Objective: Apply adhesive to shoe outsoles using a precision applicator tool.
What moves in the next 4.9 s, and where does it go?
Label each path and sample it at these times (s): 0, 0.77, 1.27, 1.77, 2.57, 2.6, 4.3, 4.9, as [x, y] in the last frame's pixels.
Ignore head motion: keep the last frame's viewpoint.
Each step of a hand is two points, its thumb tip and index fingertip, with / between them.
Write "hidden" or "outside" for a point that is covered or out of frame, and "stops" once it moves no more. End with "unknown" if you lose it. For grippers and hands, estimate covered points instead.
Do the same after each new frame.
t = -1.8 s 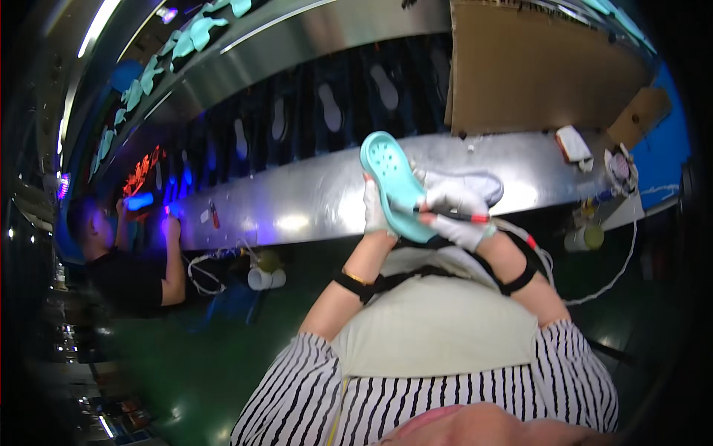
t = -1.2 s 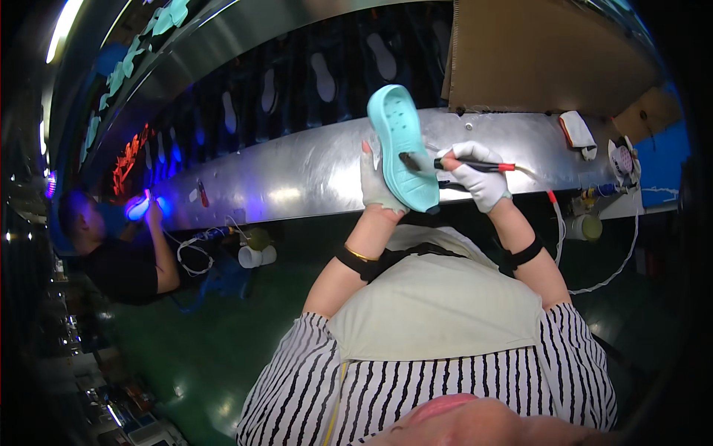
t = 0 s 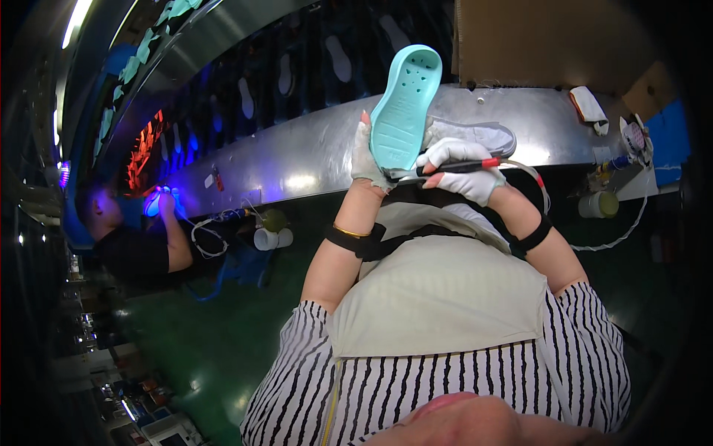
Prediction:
black and red adhesive applicator brush: [451, 168] [449, 152] [461, 145] [467, 96] [496, 125] [506, 119] [501, 120] [519, 129]
turquoise shoe outsole: [403, 111] [430, 120] [418, 143] [410, 136] [338, 64] [325, 43] [180, 1] outside
left hand: [362, 111]/[408, 103] [390, 100]/[425, 113] [405, 111]/[426, 126] [378, 129]/[420, 123] [296, 70]/[347, 45] [281, 54]/[338, 25] outside outside
right hand: [428, 185]/[431, 172] [438, 170]/[437, 155] [456, 170]/[449, 157] [445, 101]/[449, 94] [474, 127]/[480, 118] [482, 119]/[489, 110] [479, 123]/[485, 110] [497, 128]/[505, 116]

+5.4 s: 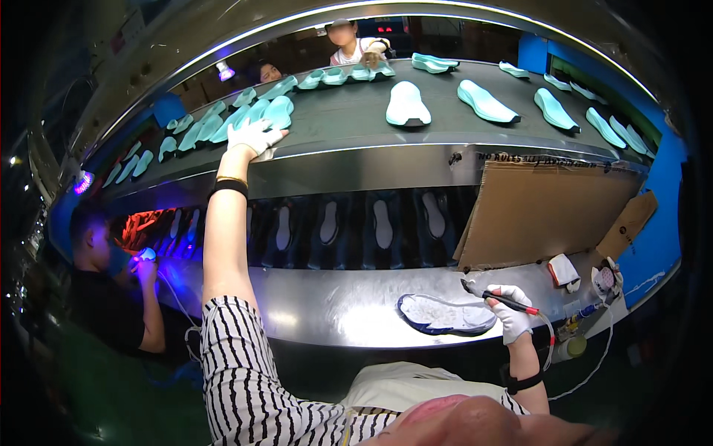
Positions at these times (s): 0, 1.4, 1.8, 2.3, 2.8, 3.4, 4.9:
black and red adhesive applicator brush: [502, 300] [454, 303] [438, 320] [429, 341] [442, 347] [433, 350] [451, 301]
turquoise shoe outsole: [276, 115] [412, 341] [416, 341] [398, 349] [397, 336] [376, 315] [415, 335]
left hand: [277, 146]/[282, 131] [372, 308]/[412, 299] [373, 313]/[407, 302] [360, 311]/[403, 307] [368, 330]/[412, 323] [337, 316]/[387, 294] [396, 318]/[423, 313]
right hand: [489, 301]/[494, 293] [439, 305]/[440, 297] [420, 322]/[422, 312] [415, 342]/[417, 335] [426, 351]/[427, 345] [417, 353]/[418, 349] [435, 301]/[439, 293]

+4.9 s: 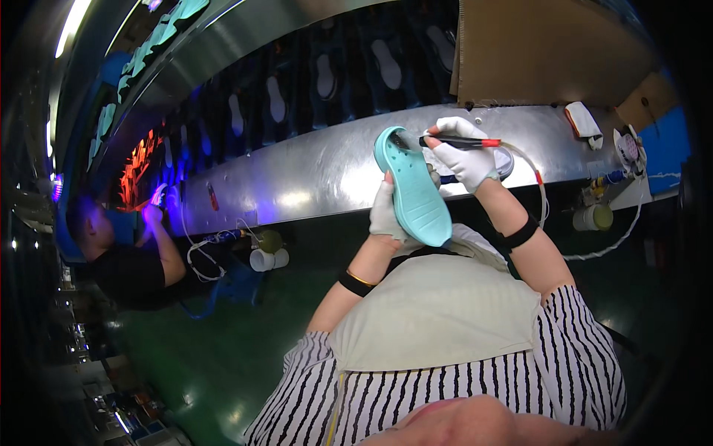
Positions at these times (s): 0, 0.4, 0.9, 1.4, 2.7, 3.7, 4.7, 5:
black and red adhesive applicator brush: [450, 142] [437, 170] [436, 202] [452, 170] [442, 186] [447, 153] [457, 124] [436, 192]
turquoise shoe outsole: [412, 187] [401, 181] [382, 170] [390, 154] [417, 152] [394, 147] [393, 156] [381, 157]
left hand: [386, 169]/[420, 159] [364, 170]/[391, 155] [349, 161]/[379, 142] [346, 163]/[391, 141] [382, 134]/[416, 145] [358, 154]/[395, 138] [359, 165]/[400, 144] [352, 165]/[390, 147]
right hand: [430, 142]/[433, 132] [417, 175]/[420, 165] [419, 207]/[420, 199] [433, 173]/[434, 165] [429, 208]/[424, 194] [424, 155]/[427, 148] [431, 119]/[436, 116] [417, 199]/[420, 190]

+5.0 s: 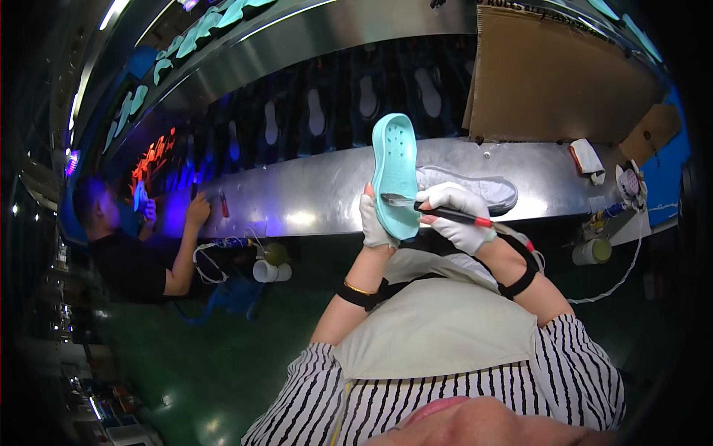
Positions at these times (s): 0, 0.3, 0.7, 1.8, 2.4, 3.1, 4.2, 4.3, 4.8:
black and red adhesive applicator brush: [443, 213] [465, 169] [462, 215] [521, 175] [503, 163] [503, 177] [443, 192] [432, 214] [450, 230]
turquoise shoe outsole: [396, 176] [407, 176] [388, 158] [209, 22] [213, 25] hidden hidden hidden hidden
turquoise shoe outsole: hidden hidden hidden outside outside [288, 98] [417, 224] [412, 225] [403, 238]
left hand: [367, 183]/[404, 168] [376, 175]/[410, 168] [352, 160]/[392, 150] [243, 23]/[250, 8] [263, 10]/outside [173, 92]/[192, 91] [366, 189]/[404, 173] [360, 188]/[401, 173] [352, 214]/[411, 203]
right hand: [425, 218]/[429, 210] [450, 173]/[453, 168] [446, 219]/[447, 218] [508, 180]/[512, 169] [487, 168]/[492, 157] [486, 179]/[488, 167] [421, 197]/[423, 181] [412, 214]/[412, 202] [432, 238]/[432, 231]

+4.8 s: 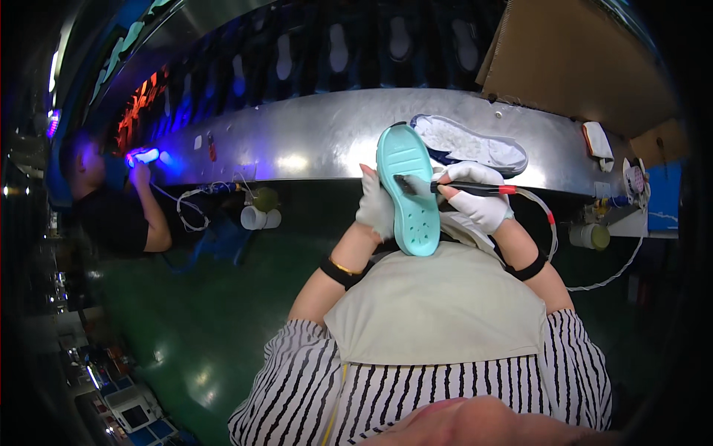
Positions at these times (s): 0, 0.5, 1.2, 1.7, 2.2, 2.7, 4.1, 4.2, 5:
black and red adhesive applicator brush: [461, 187] [457, 194] [458, 182] [465, 171] [482, 140] [460, 153] [466, 164] [459, 169] [471, 154]
turquoise shoe outsole: [408, 190] [390, 143] [411, 131] [413, 131] [410, 154] [417, 158] [418, 110] [422, 111] [437, 134]
left hand: [354, 158]/[420, 152] [348, 146]/[410, 126] [370, 114]/[434, 120] [396, 96]/[429, 117] [382, 131]/[419, 123] [381, 133]/[415, 127] [369, 112]/[418, 105] [370, 110]/[423, 104] [406, 110]/[434, 128]
right hand: [441, 193]/[442, 186] [435, 196]/[439, 188] [441, 201]/[442, 184] [452, 189]/[452, 182] [462, 138]/[464, 128] [441, 153]/[443, 144] [440, 175]/[443, 166] [439, 177]/[442, 168] [458, 177]/[454, 164]

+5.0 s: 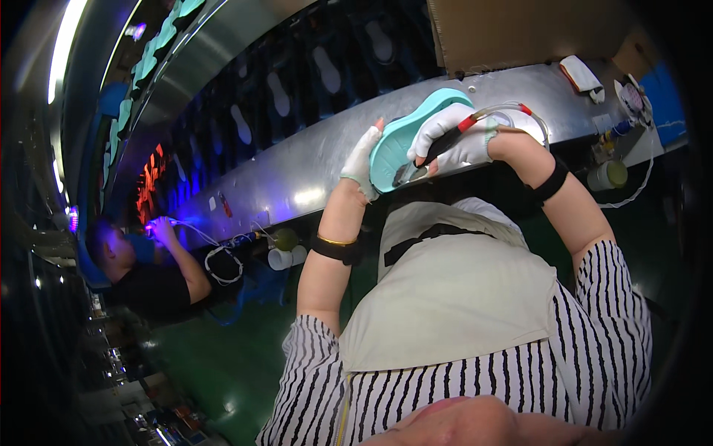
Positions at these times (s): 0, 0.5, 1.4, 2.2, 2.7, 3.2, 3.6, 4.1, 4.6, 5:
black and red adhesive applicator brush: [441, 143] [439, 150] [431, 130] [468, 135] [480, 133] [509, 114] [494, 111] [494, 112] [452, 126] [428, 128]
turquoise shoe outsole: [410, 134] [386, 122] [388, 125] [390, 121] [355, 83] outside [161, 16] [161, 16] hidden hidden
turquoise shoe outsole: hidden hidden hidden hidden hidden hidden outside [264, 110] [395, 194] [415, 166]
left hand: [373, 121]/[407, 128] [354, 133]/[389, 114] [356, 142]/[386, 123] [352, 129]/[391, 116] [311, 92]/[357, 71] outside [215, 5]/[211, 3] [160, 82]/[184, 97] [333, 159]/[382, 133] [356, 151]/[386, 122]
right hand: [436, 170]/[427, 159] [415, 169]/[414, 158] [402, 135]/[404, 133] [449, 138]/[451, 133] [463, 146]/[465, 142] [490, 122]/[493, 115] [477, 117]/[479, 108] [473, 117]/[474, 107] [436, 134]/[432, 120] [406, 140]/[404, 129]

